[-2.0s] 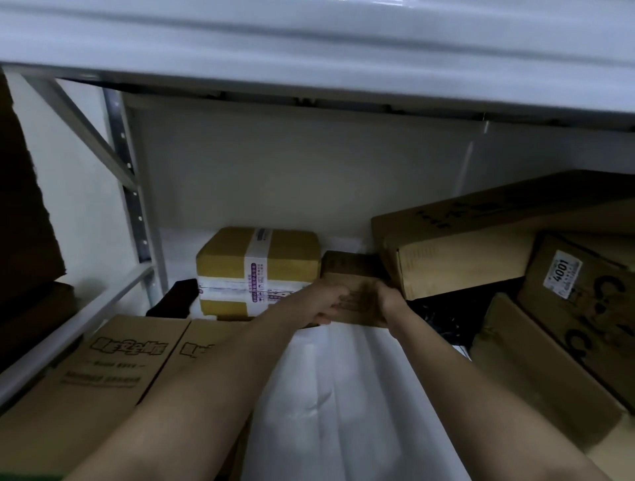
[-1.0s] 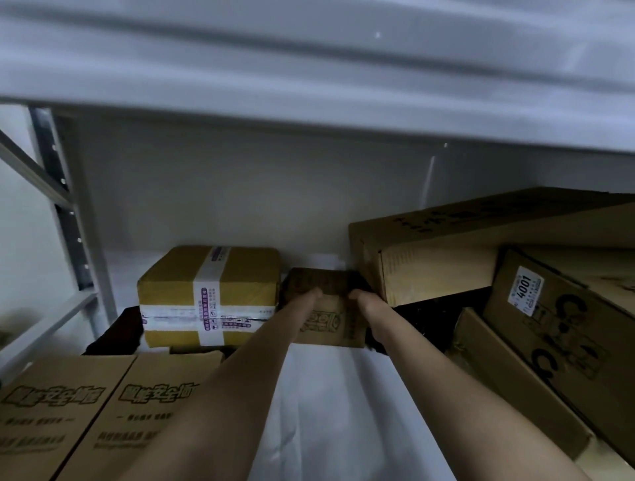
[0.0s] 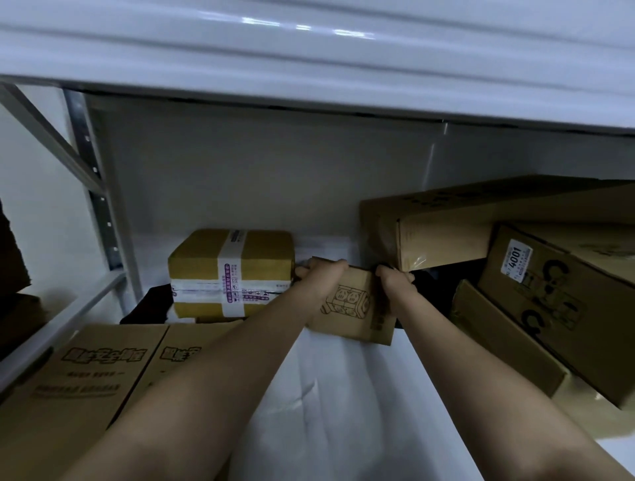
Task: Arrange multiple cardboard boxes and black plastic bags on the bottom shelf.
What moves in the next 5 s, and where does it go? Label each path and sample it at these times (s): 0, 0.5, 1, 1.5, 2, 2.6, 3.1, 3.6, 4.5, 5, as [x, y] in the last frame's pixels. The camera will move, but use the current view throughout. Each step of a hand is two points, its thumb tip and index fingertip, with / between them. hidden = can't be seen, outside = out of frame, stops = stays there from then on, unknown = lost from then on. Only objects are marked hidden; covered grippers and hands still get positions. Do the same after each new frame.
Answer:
cardboard box with power socket drawing: [351, 300] [350, 319] [339, 339] [327, 337] [320, 326] [305, 312] [291, 309] [289, 330] [287, 347] [277, 345]
left hand: [344, 260]/[317, 262] [332, 273]/[323, 269] [326, 288]/[324, 279] [317, 278]/[302, 274] [303, 269]/[279, 255] [262, 266]/[262, 273] [245, 267]/[243, 276] [253, 268]/[273, 297] [259, 292]/[269, 304] [253, 303]/[260, 299]
right hand: [376, 265]/[402, 279] [385, 279]/[408, 297] [380, 302]/[371, 316] [369, 301]/[359, 311] [364, 290]/[355, 302] [364, 265]/[334, 281] [333, 272]/[312, 288] [314, 285]/[298, 304] [305, 310]/[291, 301] [296, 326]/[295, 300]

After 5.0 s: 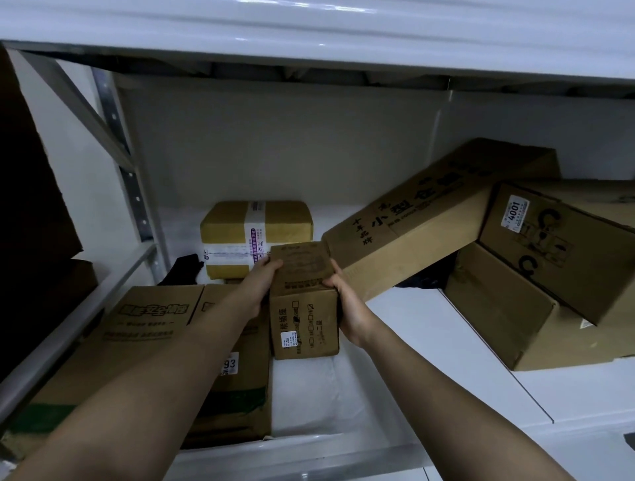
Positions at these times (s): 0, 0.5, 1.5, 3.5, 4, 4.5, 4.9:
cardboard box with power socket drawing: [303, 298] [301, 294] [331, 254] stops
long flat cardboard box: [435, 212] [435, 212] [435, 212] [476, 159] [493, 141] [544, 138] [586, 143]
left hand: [282, 260]/[286, 258] [284, 263]/[290, 270] [315, 229]/[309, 221] [366, 159]/[379, 191] [378, 129]/[382, 153] [408, 116]/[395, 152] [465, 116]/[460, 140]
right hand: [322, 276]/[318, 256] [320, 266]/[305, 268] [369, 270]/[367, 275] [449, 150]/[474, 189] [449, 175]/[480, 163] [453, 181]/[497, 162] [489, 184]/[511, 180]

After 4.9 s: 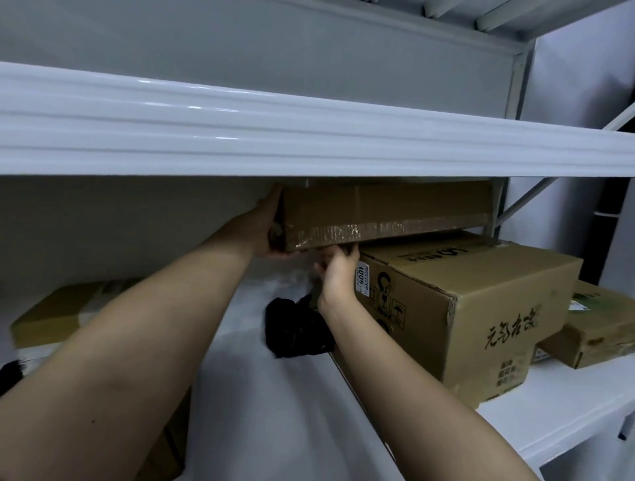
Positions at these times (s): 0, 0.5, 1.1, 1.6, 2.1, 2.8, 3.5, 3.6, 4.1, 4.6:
long flat cardboard box: [382, 211] [418, 213] [412, 213] [405, 211] [370, 221] stops
black plastic bag parcel: [297, 327] [297, 327] [297, 327] [297, 327] [290, 323] [292, 319] [283, 298] [278, 296] [261, 302] [249, 297]
left hand: [293, 189]/[300, 209] [341, 182]/[344, 217] [327, 203]/[332, 217] [312, 218]/[316, 237] [257, 270]/[259, 293] [260, 288]/[260, 311] [260, 285]/[259, 308] [258, 286]/[255, 307] [222, 280]/[232, 300] [182, 271]/[219, 295]
right hand: [329, 248]/[354, 241] [331, 277]/[327, 279] [328, 276]/[321, 280] [325, 279]/[317, 284] [292, 332]/[304, 305] [275, 342]/[286, 309] [298, 288]/[298, 283] [296, 288]/[294, 283] [295, 286]/[282, 289] [288, 279]/[273, 282]

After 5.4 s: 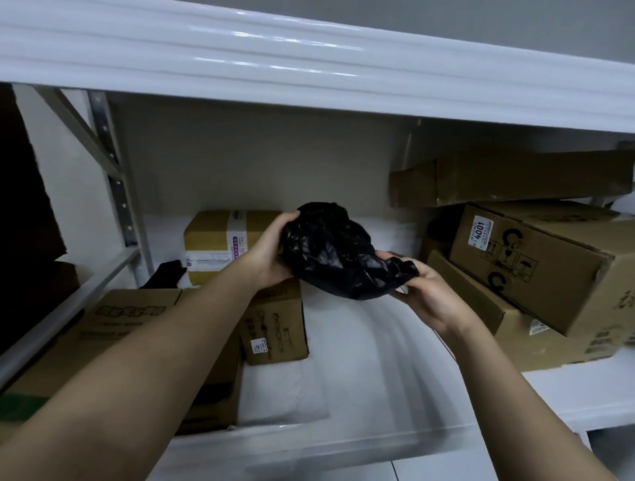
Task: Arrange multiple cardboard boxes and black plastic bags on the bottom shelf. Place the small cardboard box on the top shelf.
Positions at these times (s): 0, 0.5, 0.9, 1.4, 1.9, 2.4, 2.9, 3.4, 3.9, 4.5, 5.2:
black plastic bag parcel: [339, 254] [322, 288] [290, 330] [296, 347] [292, 354] [289, 367] [283, 373] [275, 377] [274, 387] [232, 351] [232, 351]
left hand: [304, 212]/[320, 228] [290, 271]/[302, 266] [257, 318]/[270, 307] [257, 335]/[273, 314] [268, 361]/[259, 339] [256, 352]/[238, 321] [261, 402]/[282, 386] [275, 386]/[268, 384] [270, 353]/[275, 334] [301, 306]/[300, 306] [382, 287]/[370, 270]
right hand: [389, 284]/[377, 264] [370, 316]/[368, 309] [329, 364]/[325, 361] [326, 375]/[309, 373] [327, 377]/[304, 379] [314, 319]/[320, 291] [312, 337]/[299, 324] [282, 368]/[281, 351] [283, 377]/[285, 354] [325, 321]/[314, 325] [388, 286]/[384, 292]

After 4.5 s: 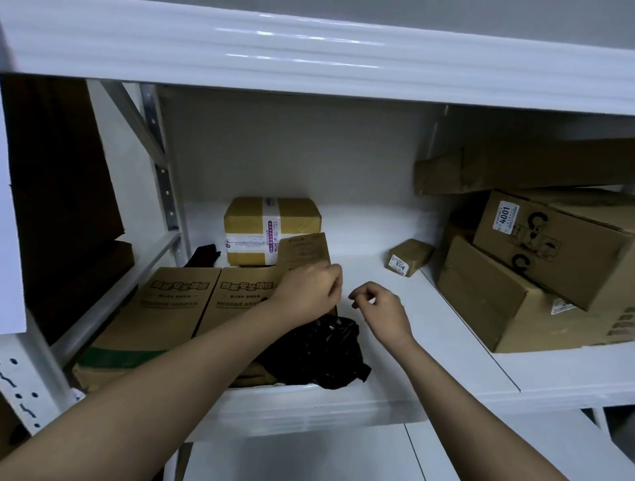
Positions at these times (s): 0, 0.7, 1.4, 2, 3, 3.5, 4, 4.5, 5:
small cardboard box with white labels: [409, 257] [409, 257] [410, 255] [410, 253] [400, 245] [403, 245] [407, 243] [404, 239] [453, 221]
left hand: [339, 279]/[338, 280] [409, 268]/[397, 252] [406, 270]/[383, 252] [414, 269]/[396, 240] [389, 224]/[399, 243] [384, 220]/[398, 243] [394, 220]/[402, 236] [393, 233]/[380, 222] [441, 214]/[420, 173]
right hand: [358, 295]/[348, 298] [414, 267]/[410, 273] [416, 263]/[422, 256] [411, 262]/[421, 261] [422, 231]/[428, 237] [420, 229]/[428, 226] [445, 218]/[423, 231] [444, 227]/[435, 225] [559, 198]/[524, 162]

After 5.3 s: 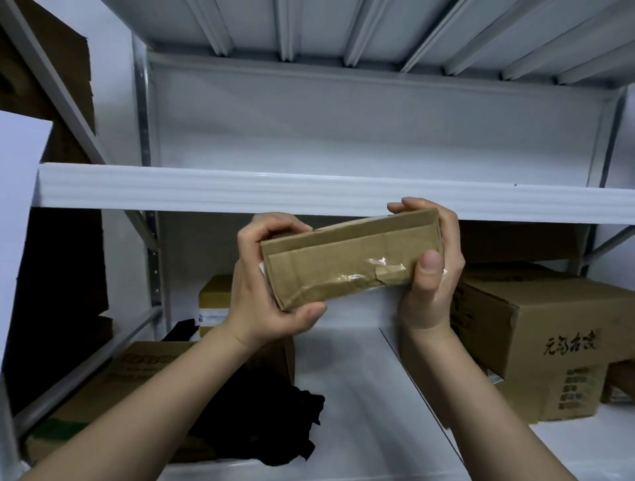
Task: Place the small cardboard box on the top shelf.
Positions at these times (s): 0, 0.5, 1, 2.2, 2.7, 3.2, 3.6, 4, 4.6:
small cardboard box with white labels: [352, 259] [339, 145] [321, 118] [196, 146] [156, 148] [147, 151] [151, 158] [152, 160] [161, 162]
left hand: [326, 284]/[292, 207] [299, 114]/[274, 99] [285, 76]/[269, 74] [210, 138]/[181, 141] [167, 125]/[152, 152] [124, 140]/[127, 151] [121, 151]/[123, 162] [150, 151]/[144, 138] [165, 154]/[151, 149]
right hand: [433, 228]/[405, 200] [407, 119]/[404, 84] [354, 97]/[360, 91] [193, 111]/[203, 132] [163, 118]/[169, 124] [139, 141]/[151, 135] [153, 150]/[144, 141] [170, 150]/[157, 137] [200, 152]/[196, 137]

